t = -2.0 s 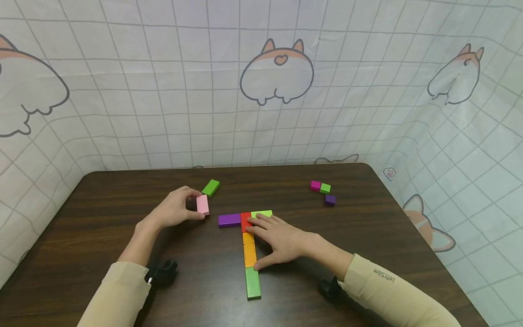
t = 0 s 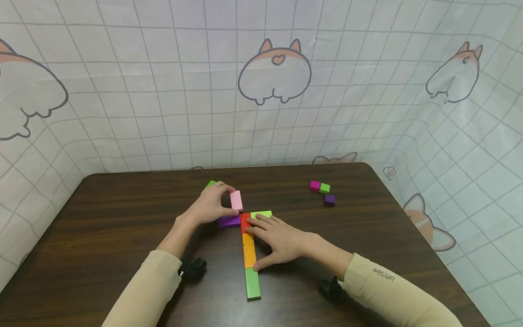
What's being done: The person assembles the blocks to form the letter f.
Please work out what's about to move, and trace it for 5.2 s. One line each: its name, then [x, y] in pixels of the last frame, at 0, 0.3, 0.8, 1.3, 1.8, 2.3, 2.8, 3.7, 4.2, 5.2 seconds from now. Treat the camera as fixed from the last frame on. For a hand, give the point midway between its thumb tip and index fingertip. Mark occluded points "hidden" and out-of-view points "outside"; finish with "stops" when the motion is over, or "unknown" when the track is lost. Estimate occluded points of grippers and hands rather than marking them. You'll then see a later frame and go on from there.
left hand: [238, 201] [241, 201] [245, 202] [246, 204] [242, 202] [231, 192] [217, 183] [213, 185] [212, 183] [218, 183]

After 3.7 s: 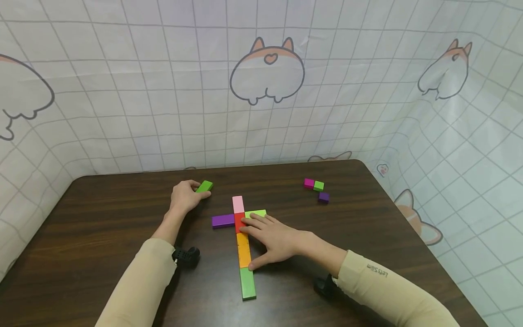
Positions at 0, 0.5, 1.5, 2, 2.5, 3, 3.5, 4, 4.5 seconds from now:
green rectangular block: [204, 187] [204, 186] [211, 187] [219, 184] [227, 183] [235, 183] [241, 185] [244, 187] [247, 190]
left hand: [206, 188] [206, 186] [211, 186] [219, 184] [226, 183] [234, 184] [240, 186] [243, 187] [244, 189]

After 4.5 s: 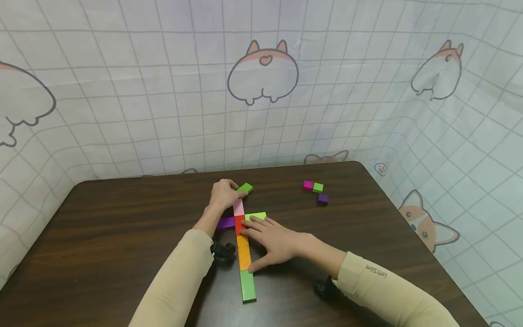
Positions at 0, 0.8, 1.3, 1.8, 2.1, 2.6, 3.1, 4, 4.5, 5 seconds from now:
left hand: [243, 189] [242, 190] [241, 189] [236, 190] [231, 195] [233, 213] [240, 237] [245, 244] [246, 243] unknown

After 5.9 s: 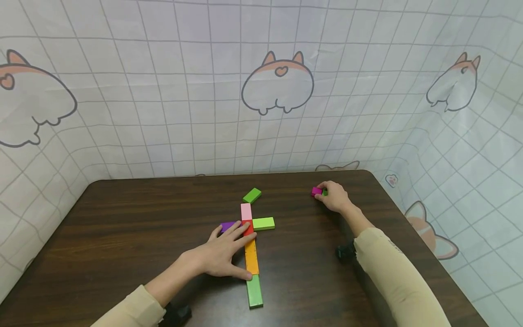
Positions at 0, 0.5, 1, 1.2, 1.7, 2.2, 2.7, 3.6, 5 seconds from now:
magenta cube: [317, 192] [309, 186] [295, 184] [289, 183] [276, 188] [270, 188] [266, 188] stops
right hand: [313, 190] [305, 186] [292, 185] [287, 184] [274, 187] [269, 188] [265, 188] [264, 186] [269, 186]

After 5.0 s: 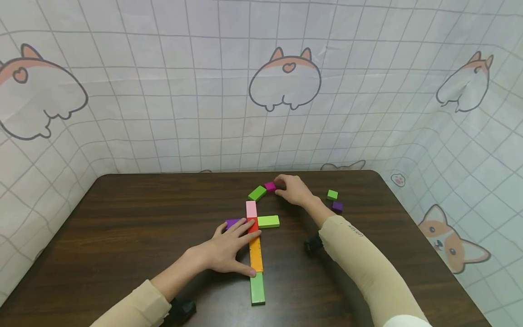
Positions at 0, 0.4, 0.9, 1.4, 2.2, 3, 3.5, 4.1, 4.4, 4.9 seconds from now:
green cube: [333, 195] [333, 195] [333, 195] [332, 195] [328, 189] [302, 184] [289, 183] [282, 184] stops
right hand: [274, 185] [296, 187] [324, 188] [329, 192] [324, 188] [300, 184] [286, 183] [280, 184] stops

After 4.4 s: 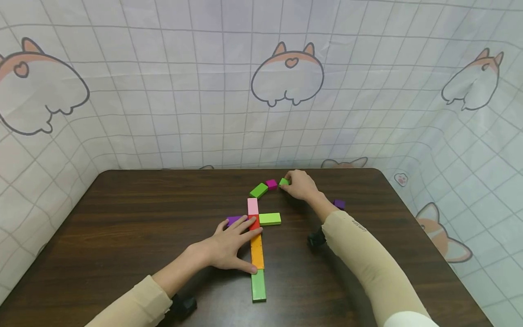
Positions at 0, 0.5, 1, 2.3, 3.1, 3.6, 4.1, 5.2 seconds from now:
dark purple cube: [339, 204] [339, 204] [339, 204] hidden [339, 204] [340, 204] [334, 200] [309, 187]
right hand: [282, 183] [280, 183] [280, 183] [315, 192] [333, 203] [334, 203] [329, 199] [304, 187]

